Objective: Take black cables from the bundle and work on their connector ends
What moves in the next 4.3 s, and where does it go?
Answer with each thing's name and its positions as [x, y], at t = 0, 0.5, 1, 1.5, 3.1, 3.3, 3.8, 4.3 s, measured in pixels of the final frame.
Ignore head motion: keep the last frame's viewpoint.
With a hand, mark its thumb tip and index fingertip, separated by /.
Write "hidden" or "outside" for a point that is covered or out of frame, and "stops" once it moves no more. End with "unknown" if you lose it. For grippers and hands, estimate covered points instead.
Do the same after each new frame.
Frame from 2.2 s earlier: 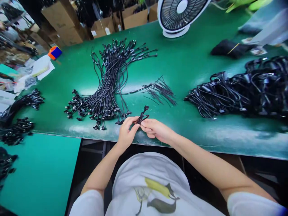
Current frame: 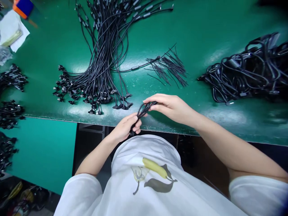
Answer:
black cable with connectors: [141, 113] [142, 114] [145, 118] [149, 104] hidden hidden hidden hidden
left hand: [139, 116]/[146, 115] [143, 115]/[150, 116] [149, 118]/[147, 125] [142, 112]/[141, 98] [98, 83]/[95, 79] [93, 82]/[95, 82] [90, 81]/[92, 85] [92, 76]/[91, 81]
right hand: [151, 105]/[144, 104] [147, 106]/[148, 107] [146, 120]/[148, 117] [158, 108]/[160, 105] [213, 73]/[199, 65] [148, 84]/[145, 83] [120, 98]/[120, 99] [107, 88]/[107, 90]

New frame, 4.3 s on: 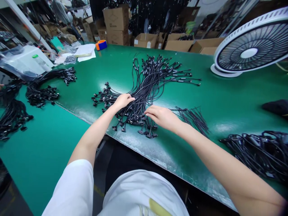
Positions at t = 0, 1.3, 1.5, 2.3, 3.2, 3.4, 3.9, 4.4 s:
black cable with connectors: hidden [138, 36] [138, 79] [160, 109] [171, 137] [169, 143] [168, 143] [174, 154]
right hand: [148, 113]/[145, 114] [231, 5]/[213, 25] [175, 103]/[180, 108] [208, 135]/[197, 127] [186, 124]/[177, 134] [182, 127]/[166, 128] [178, 131]/[170, 134] [180, 128]/[170, 133]

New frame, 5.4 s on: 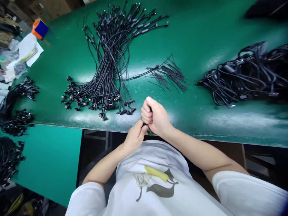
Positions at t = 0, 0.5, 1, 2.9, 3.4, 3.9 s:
black cable with connectors: [147, 121] [159, 123] [157, 122] [145, 122] [138, 104] [142, 113]
left hand: [147, 125]/[147, 127] [158, 129]/[154, 137] [158, 123]/[156, 131] [146, 120]/[145, 120] [139, 110]/[141, 104] [140, 110]/[148, 110]
right hand: [147, 96]/[149, 111] [180, 108]/[156, 113] [162, 107]/[158, 120] unknown

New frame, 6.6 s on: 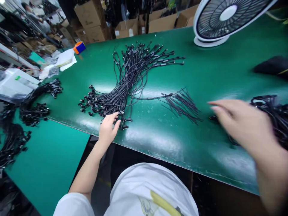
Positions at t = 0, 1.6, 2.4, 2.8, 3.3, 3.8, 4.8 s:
black cable with connectors: hidden [87, 78] [130, 113] [130, 125] [124, 117] [141, 131] [154, 145]
left hand: [119, 119]/[118, 112] [12, 155]/[20, 149] [108, 125]/[112, 130] [117, 122]/[122, 121] [101, 125]/[101, 113] [135, 132]/[138, 138] [159, 155]/[158, 155]

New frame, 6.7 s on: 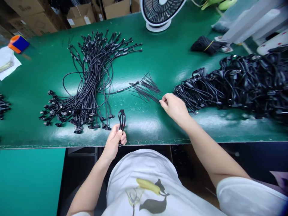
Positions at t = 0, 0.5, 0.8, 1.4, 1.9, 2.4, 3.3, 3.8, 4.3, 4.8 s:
black cable with connectors: [122, 126] [125, 125] [129, 124] [135, 121] [117, 119] [119, 133] [125, 121] [129, 127] [132, 124] [129, 124]
thin black twist tie: [157, 99] [125, 130] hidden hidden hidden hidden hidden hidden [132, 124] [129, 124]
left hand: [124, 129]/[125, 126] [125, 129]/[128, 123] [126, 133]/[127, 134] [134, 135]/[130, 137] [117, 123]/[119, 119] [114, 128]/[125, 126] [127, 128]/[130, 118] [131, 128]/[134, 127] [124, 126]/[124, 119] [121, 125]/[124, 118]
right hand: [160, 102]/[161, 102] [130, 132]/[130, 134] [130, 135]/[126, 137] unknown

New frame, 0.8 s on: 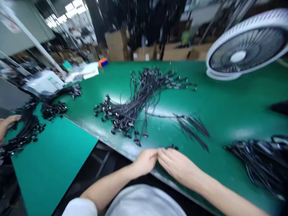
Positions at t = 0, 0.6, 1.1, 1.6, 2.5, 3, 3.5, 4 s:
black cable with connectors: [166, 149] [172, 151] [155, 139] [155, 153] [164, 145] [166, 153] [169, 152] [165, 150]
left hand: [159, 156]/[161, 159] [166, 164]/[158, 163] [156, 141]/[158, 140] [156, 144]/[164, 149] [166, 152]/[169, 145] [170, 155]/[170, 155] [162, 148]/[161, 142] [159, 146]/[162, 141]

